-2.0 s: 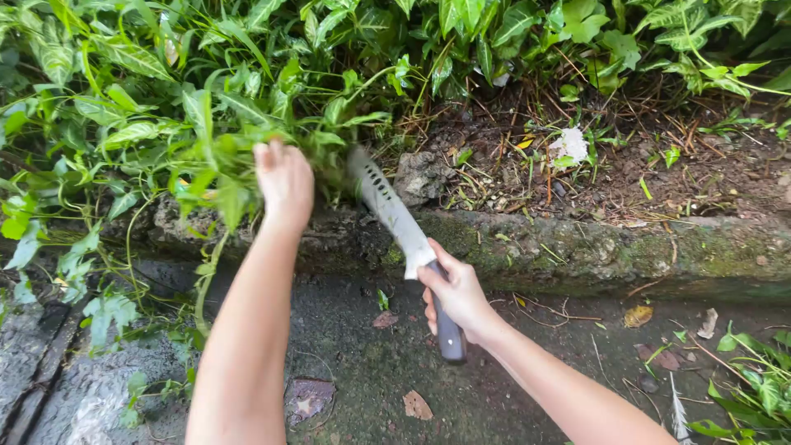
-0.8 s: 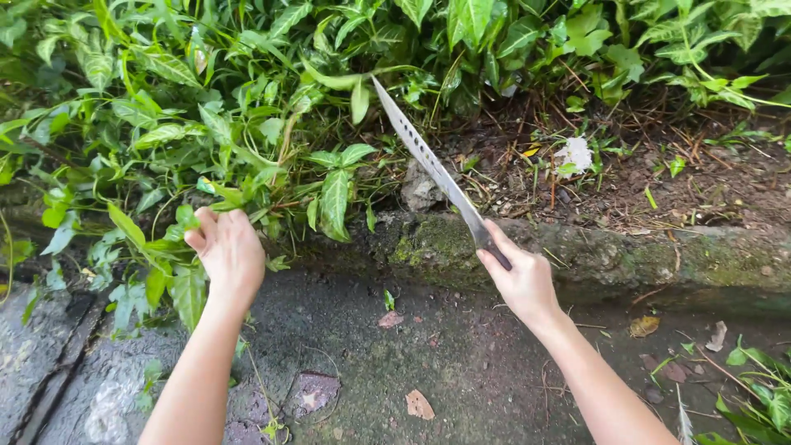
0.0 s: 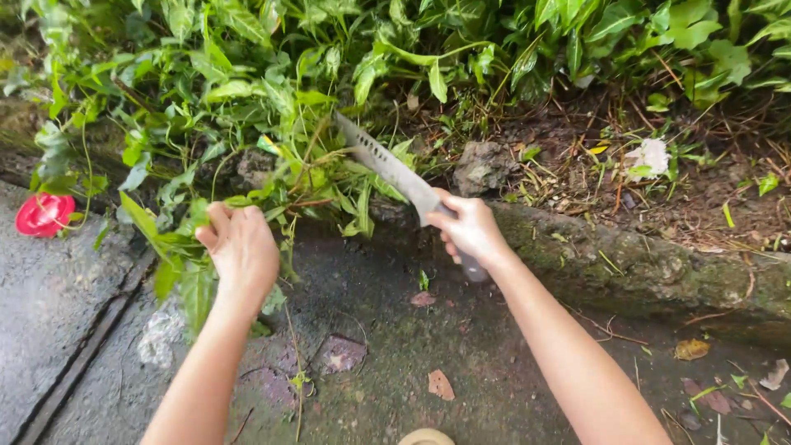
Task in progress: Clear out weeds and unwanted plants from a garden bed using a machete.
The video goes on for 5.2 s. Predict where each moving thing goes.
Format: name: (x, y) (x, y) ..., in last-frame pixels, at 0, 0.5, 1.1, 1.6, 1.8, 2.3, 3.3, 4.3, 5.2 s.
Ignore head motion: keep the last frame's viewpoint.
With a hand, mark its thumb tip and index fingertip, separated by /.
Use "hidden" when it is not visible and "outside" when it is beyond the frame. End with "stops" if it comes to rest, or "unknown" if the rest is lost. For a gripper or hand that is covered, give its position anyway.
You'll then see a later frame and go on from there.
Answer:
machete with perforated blade and dark handle: (412, 189) (507, 195) (343, 213) (502, 162) (579, 208) (615, 194) (615, 194) (521, 179) (546, 263)
large bunch of leafy vines: (222, 229) (199, 225) (157, 274) (300, 155) (447, 165) outside outside hidden hidden
left hand: (255, 234)/(253, 226) (232, 242)/(225, 228) (188, 275)/(183, 270) (326, 191)/(329, 170) (469, 196)/(478, 177) outside outside (432, 202)/(424, 180) (391, 188)/(385, 187)
right hand: (431, 219)/(432, 187) (532, 243)/(534, 205) (362, 242)/(363, 210) (536, 225)/(552, 185) (602, 252)/(625, 208) outside outside (621, 236)/(614, 223) (596, 327)/(578, 327)

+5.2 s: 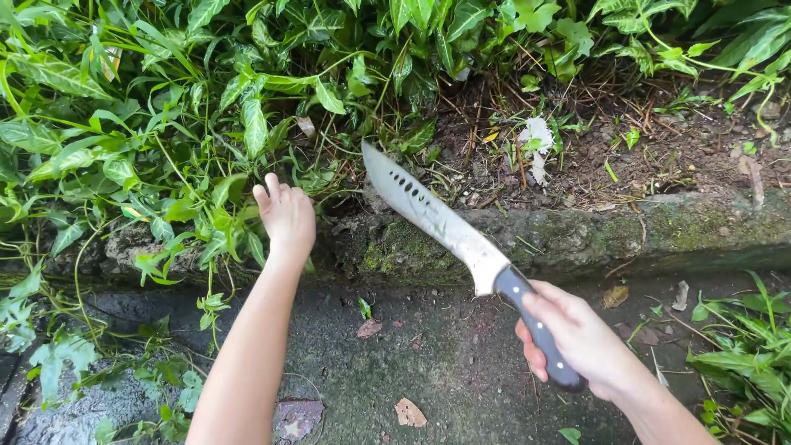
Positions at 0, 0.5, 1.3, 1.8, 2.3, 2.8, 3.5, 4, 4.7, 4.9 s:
machete with perforated blade and dark handle: (467, 247) (448, 237) (434, 232) (424, 235) (424, 248) (472, 266) (419, 228) (423, 217) (394, 210) (400, 209)
small bunch of green leafy weeds: (247, 204) (241, 195) (241, 198) (271, 202) (244, 211) (218, 217) (234, 195) (227, 197) (237, 188) (220, 190)
left hand: (299, 204)/(293, 205) (298, 190)/(292, 194) (292, 196)/(284, 200) (316, 200)/(314, 203) (303, 198)/(299, 203) (289, 197)/(285, 201) (291, 182)/(287, 183) (291, 192)/(281, 194) (279, 192)/(279, 187) (268, 194)/(266, 190)
right hand: (526, 292)/(511, 294) (502, 260)/(487, 228) (483, 249)/(468, 222) (472, 257)/(456, 232) (464, 276)/(451, 246) (529, 312)/(518, 270) (462, 257)/(453, 227) (468, 236)/(459, 209) (437, 239)/(428, 210) (438, 234)/(430, 207)

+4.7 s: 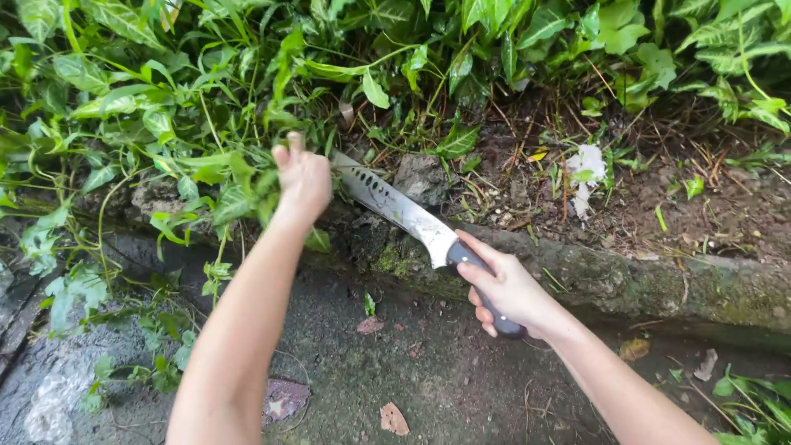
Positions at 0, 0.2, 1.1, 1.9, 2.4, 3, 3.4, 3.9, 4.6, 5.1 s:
machete with perforated blade and dark handle: (423, 230) (429, 229) (546, 255) (611, 211) (611, 211) (611, 211) (644, 244) (646, 265) (545, 220) (476, 159)
small bunch of green leafy weeds: (266, 176) (249, 174) (302, 186) (759, 277) outside outside outside outside hidden hidden
thin plant stem: hidden hidden hidden hidden hidden hidden hidden hidden (392, 111) (372, 146)
left hand: (307, 184)/(308, 179) (296, 185)/(295, 180) (390, 172)/(382, 171) outside outside (680, 276)/(694, 253) (546, 204)/(555, 191) (509, 156)/(511, 160) (380, 117)/(375, 121) (364, 156)/(361, 156)
right hand: (463, 271)/(458, 235) (466, 265)/(461, 233) (585, 337)/(588, 297) outside outside (655, 307)/(668, 311) (654, 342)/(666, 337) (641, 360)/(657, 360) (563, 322)/(581, 316) (506, 224)/(500, 175)

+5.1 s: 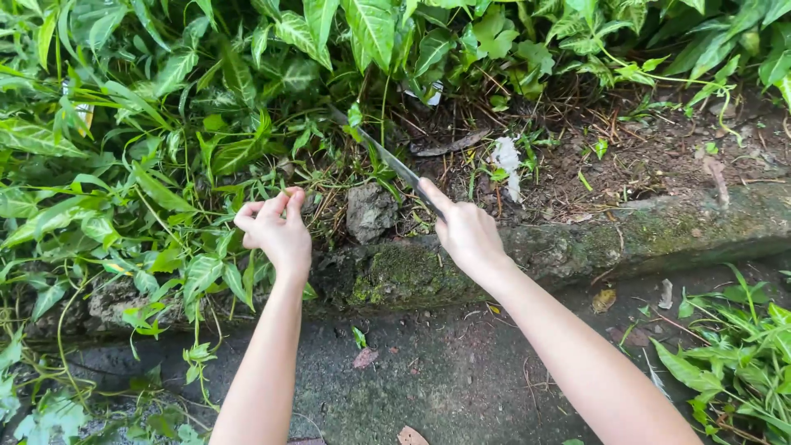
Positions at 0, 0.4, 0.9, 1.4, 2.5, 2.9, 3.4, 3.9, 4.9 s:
machete with perforated blade and dark handle: (402, 171) (448, 210) (628, 217) outside (649, 227) (590, 236) (566, 206) (514, 172) outside
thin plant stem: (303, 183) (257, 187) (469, 153) outside hidden hidden hidden hidden hidden
long reddish-brown root: hidden hidden hidden hidden (500, 154) (458, 147) (426, 157) (425, 160) (768, 215)
left hand: (297, 194)/(294, 195) (242, 190)/(245, 191) (460, 158)/(460, 160) outside (487, 176)/(488, 167) (440, 155)/(435, 153) (412, 166)/(408, 170) (402, 174)/(398, 181) (681, 234)/(671, 231)
right hand: (444, 222)/(426, 181) (491, 269)/(485, 218) (642, 310)/(672, 266) outside (663, 335)/(694, 295) (615, 340)/(636, 292) (594, 299)/(615, 249) (547, 238)/(549, 191) outside

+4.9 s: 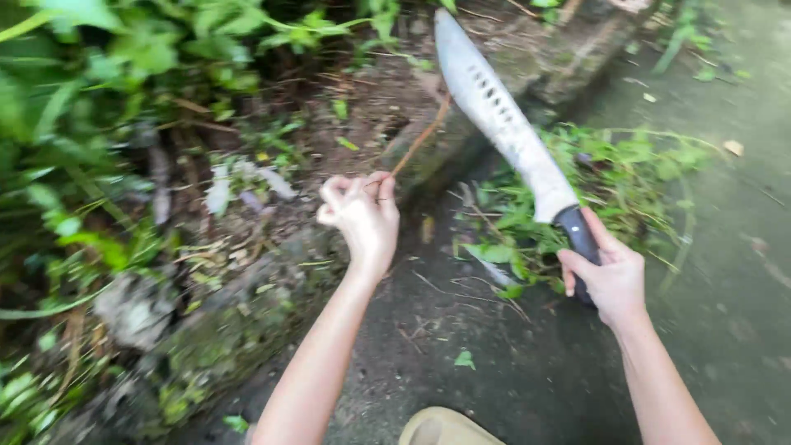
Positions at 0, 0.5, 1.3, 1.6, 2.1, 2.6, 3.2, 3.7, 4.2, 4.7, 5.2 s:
machete with perforated blade and dark handle: (525, 158) (633, 162) (373, 217) (368, 222) (329, 237) (297, 235) (320, 225) (284, 226) (279, 221) (271, 238) (269, 258)
long reddish-brown root: (418, 141) (531, 221) stops
left hand: (391, 182)/(386, 182) (486, 213)/(488, 189) (240, 195)/(248, 168) (212, 218)/(212, 216) (190, 215)/(190, 214) (183, 227)/(181, 226) (209, 238)/(198, 244) (166, 250)/(169, 256) (162, 256)/(164, 249) (163, 262)/(165, 261) (163, 273)/(169, 269)
right hand: (559, 258)/(579, 210) (635, 271)/(672, 227) (429, 286)/(432, 235) (425, 291)/(427, 242) (383, 292)/(379, 242) (340, 279)/(337, 232) (377, 285)/(375, 235) (336, 277)/(334, 231) (345, 278)/(342, 232) (329, 288)/(323, 244) (326, 311)/(321, 261)

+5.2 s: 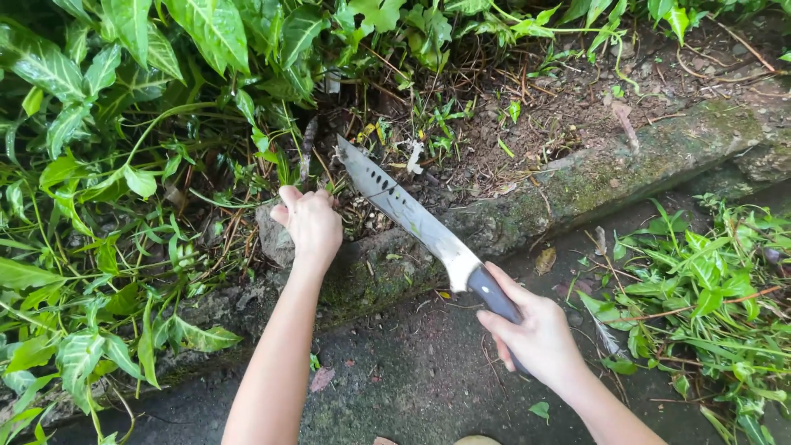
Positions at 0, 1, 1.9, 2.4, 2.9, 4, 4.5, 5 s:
machete with perforated blade and dark handle: (435, 239) (358, 228) (445, 205) (537, 162) (501, 155) stops
short brown root with small leaves: hidden (283, 227) (270, 240) (515, 217) outside hidden hidden hidden
left hand: (325, 209)/(330, 206) (281, 244)/(283, 242) (253, 265)/(258, 265) (495, 230)/(495, 224) (733, 316)/(752, 306) (340, 231)/(338, 228) (293, 161)/(288, 160) (562, 225)/(563, 214)
right hand: (479, 317)/(486, 263) (426, 296)/(417, 248) (502, 296)/(506, 243) (585, 235)/(616, 185) outside (358, 231)/(352, 220) (337, 225)/(339, 217) (566, 229)/(567, 218)

